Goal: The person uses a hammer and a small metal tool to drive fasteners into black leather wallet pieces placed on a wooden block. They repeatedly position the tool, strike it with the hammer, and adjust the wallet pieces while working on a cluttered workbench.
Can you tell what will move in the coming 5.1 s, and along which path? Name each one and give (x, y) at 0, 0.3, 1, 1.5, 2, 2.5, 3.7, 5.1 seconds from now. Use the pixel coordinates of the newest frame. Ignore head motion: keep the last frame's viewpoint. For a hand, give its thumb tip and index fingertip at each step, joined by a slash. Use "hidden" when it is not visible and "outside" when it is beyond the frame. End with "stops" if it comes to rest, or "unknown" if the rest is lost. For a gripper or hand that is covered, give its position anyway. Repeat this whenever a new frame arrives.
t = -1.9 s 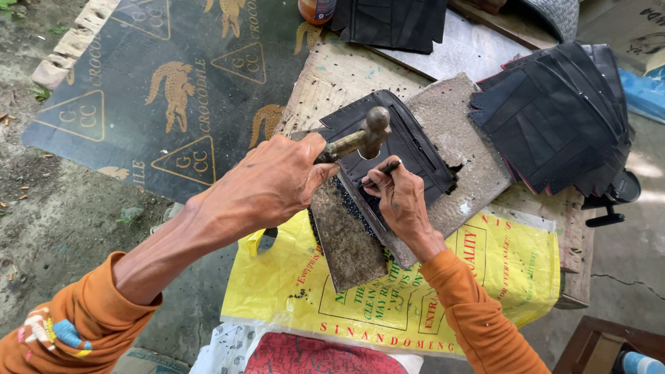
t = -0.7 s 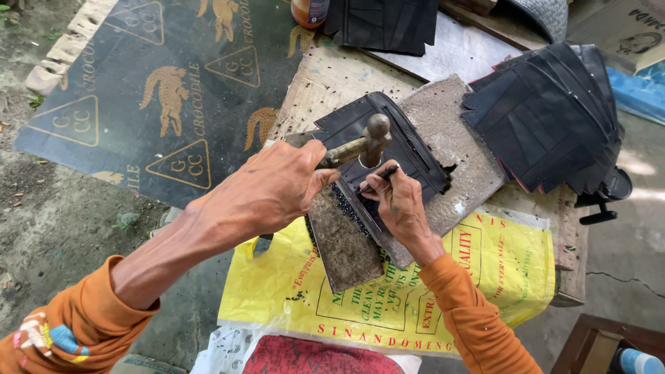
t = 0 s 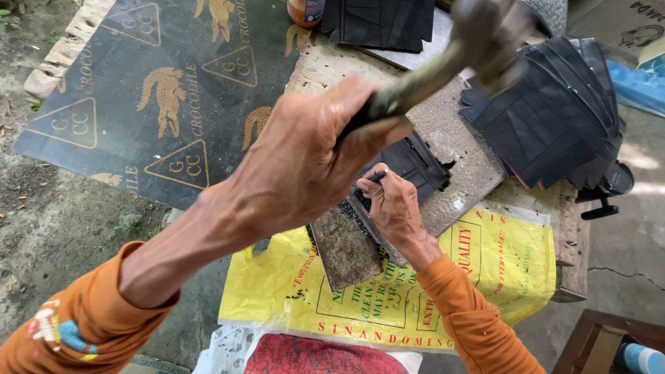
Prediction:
ball-peen hammer with wooden handle: (390, 102) (357, 167) (318, 167) (309, 175) (309, 175) (309, 175) (309, 174) (360, 165)
small metal punch: (375, 178) (376, 183) (381, 174) (392, 187) (394, 177) (400, 178) (397, 179) (379, 182)
left hand: (392, 136)/(371, 135) (349, 178)/(328, 179) (316, 179)/(299, 174) (311, 187)/(295, 182) (311, 188)/(295, 182) (312, 186)/(295, 183) (315, 185)/(296, 183) (366, 172)/(345, 165)
right hand: (363, 178)/(369, 184) (370, 180)/(368, 182) (374, 174)/(379, 184) (377, 191)/(378, 189) (381, 187)/(383, 188) (386, 182)/(386, 181) (392, 184)/(387, 182) (377, 190)/(376, 181)

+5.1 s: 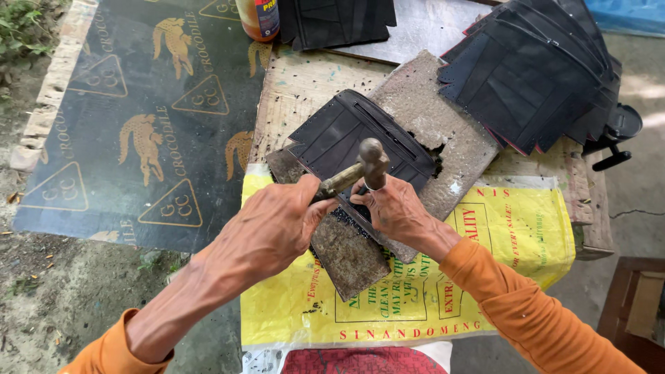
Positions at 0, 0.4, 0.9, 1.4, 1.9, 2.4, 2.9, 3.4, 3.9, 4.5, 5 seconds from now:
ball-peen hammer with wooden handle: (328, 188) (332, 184) (214, 205) (186, 231) (186, 231) (186, 231) (186, 231) (186, 231) (186, 231) (186, 231) (173, 239)
small metal punch: (362, 191) (359, 192) (398, 187) (440, 167) (434, 229) (417, 214) (421, 204) (423, 200) (346, 173) (341, 171) (336, 169)
black leather wallet piece with zipper: (355, 151) (355, 151) (355, 151) (362, 166) (373, 168) (381, 177) (378, 169) (379, 166) (377, 159) (376, 158) (375, 166)
left hand: (333, 196)/(311, 192) (333, 200)/(315, 203) (224, 210)/(208, 198) (316, 197)/(317, 175) (300, 146)/(312, 131) (343, 146)/(351, 137) (334, 168)/(350, 141) (336, 164)/(348, 140) (330, 162)/(343, 142) (329, 160)/(339, 141) (227, 210)/(206, 193)
right hand: (361, 200)/(358, 191) (355, 201)/(356, 194) (390, 182)/(379, 183) (435, 168)/(431, 161) (435, 218)/(418, 223) (418, 207)/(406, 214) (427, 195)/(415, 205) (425, 193)/(415, 196) (337, 173)/(336, 177) (331, 169)/(332, 175) (324, 171)/(328, 176)

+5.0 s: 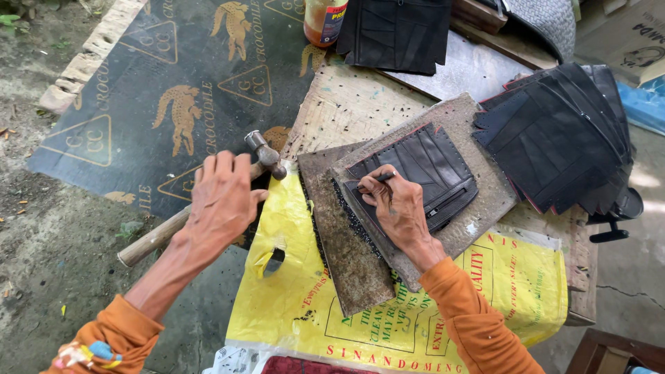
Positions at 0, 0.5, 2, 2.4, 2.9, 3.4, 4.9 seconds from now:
ball-peen hammer with wooden handle: (197, 210) (266, 174) (316, 184) (353, 158) (359, 177) (368, 85) (384, 117)
left hand: (261, 194)/(246, 172) (281, 191)/(261, 191) (318, 202)/(288, 201) (361, 177)/(338, 177) (365, 200)/(337, 194) (390, 144)/(375, 137) (395, 156)/(381, 156)
right hand: (367, 179)/(368, 184) (354, 183)/(365, 188) (365, 183)/(369, 189) (361, 186)/(365, 191) (366, 190)/(364, 184) (359, 187)/(364, 190) (370, 195)/(367, 193)

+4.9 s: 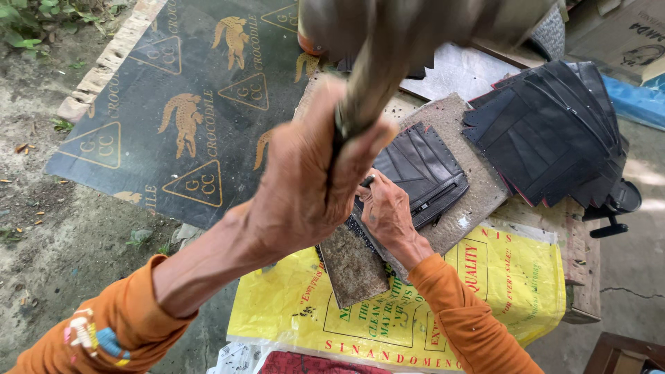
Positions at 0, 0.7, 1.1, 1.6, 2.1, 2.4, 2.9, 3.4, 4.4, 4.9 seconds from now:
ball-peen hammer with wooden handle: (364, 99) (330, 186) (317, 169) (331, 167) (346, 177) (327, 174) (343, 165) (335, 185) (324, 175) (375, 138)
small metal punch: (367, 183) (387, 186) (380, 188) (373, 188) (373, 192) (381, 190) (374, 192) (378, 192) (386, 196) (380, 193)
left hand: (372, 130)/(361, 133) (325, 199)/(307, 194) (322, 181)/(299, 182) (339, 178)/(315, 177) (340, 194)/(319, 191) (333, 188)/(304, 183) (348, 182)/(325, 178) (332, 208)/(307, 206) (327, 192)/(300, 191) (379, 168)/(358, 170)
right hand: (365, 188)/(362, 185) (377, 184)/(375, 190) (371, 186)/(371, 191) (363, 187)/(370, 192) (369, 191)/(371, 190) (372, 186)/(375, 194) (363, 194)/(371, 196) (370, 195)/(374, 195) (379, 194)/(378, 199) (371, 193)/(375, 199)

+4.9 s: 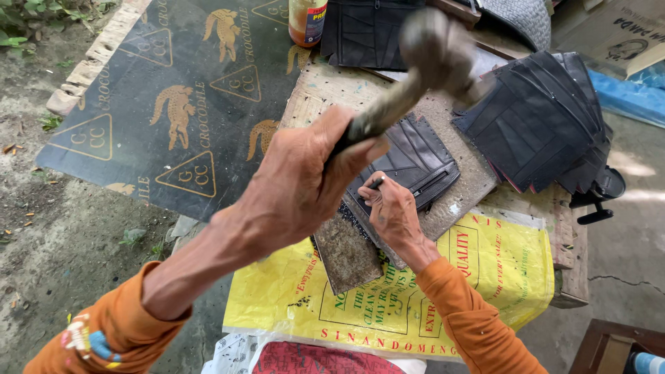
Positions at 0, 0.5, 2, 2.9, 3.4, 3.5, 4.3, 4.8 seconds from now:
ball-peen hammer with wooden handle: (366, 125) (326, 189) (351, 182) (369, 141) (340, 184) (334, 179) (368, 167) (399, 136)
small metal punch: (373, 185) (385, 186) (378, 195) (381, 194) (391, 195) (391, 196) (386, 199) (386, 199)
left hand: (370, 154)/(351, 158) (325, 201)/(306, 195) (345, 198)/(325, 198) (375, 169)/(357, 166) (337, 200)/(315, 197) (335, 196)/(310, 192) (366, 186)/(346, 183) (404, 165)/(380, 162)
right hand: (364, 185)/(369, 191) (373, 183)/(376, 189) (376, 194)/(376, 194) (375, 196)/(378, 201) (381, 196)/(383, 201) (383, 196)/(384, 202) (377, 200)/(382, 203) (378, 202)/(382, 200)

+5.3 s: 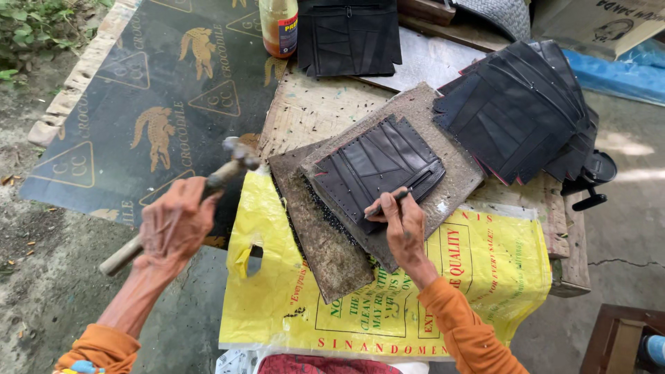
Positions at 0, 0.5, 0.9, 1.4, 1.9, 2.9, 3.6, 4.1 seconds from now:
ball-peen hammer with wooden handle: (208, 186) (184, 203) (184, 203) (184, 203) (184, 203) (184, 203) (287, 155) (291, 145)
small metal punch: (389, 202) (417, 212) (389, 180) (392, 177) (367, 166) (348, 174) (338, 180) (336, 183)
black leather wallet piece with zipper: (380, 171) (386, 167) (362, 140) (357, 140) (357, 136) (356, 147) stops
left hand: (219, 194)/(199, 194) (348, 177)/(335, 158) (324, 143)/(316, 122) (325, 159)/(327, 138) (325, 158)/(326, 136) (277, 147)/(268, 118) (286, 179)/(274, 181) (300, 161)/(295, 161)
right hand: (388, 194)/(383, 204) (421, 205)/(411, 209) (386, 175)/(377, 180) (386, 170)/(379, 172) (360, 163)/(358, 167) (337, 176)/(344, 178) (329, 184)/(337, 186) (327, 187)/(333, 187)

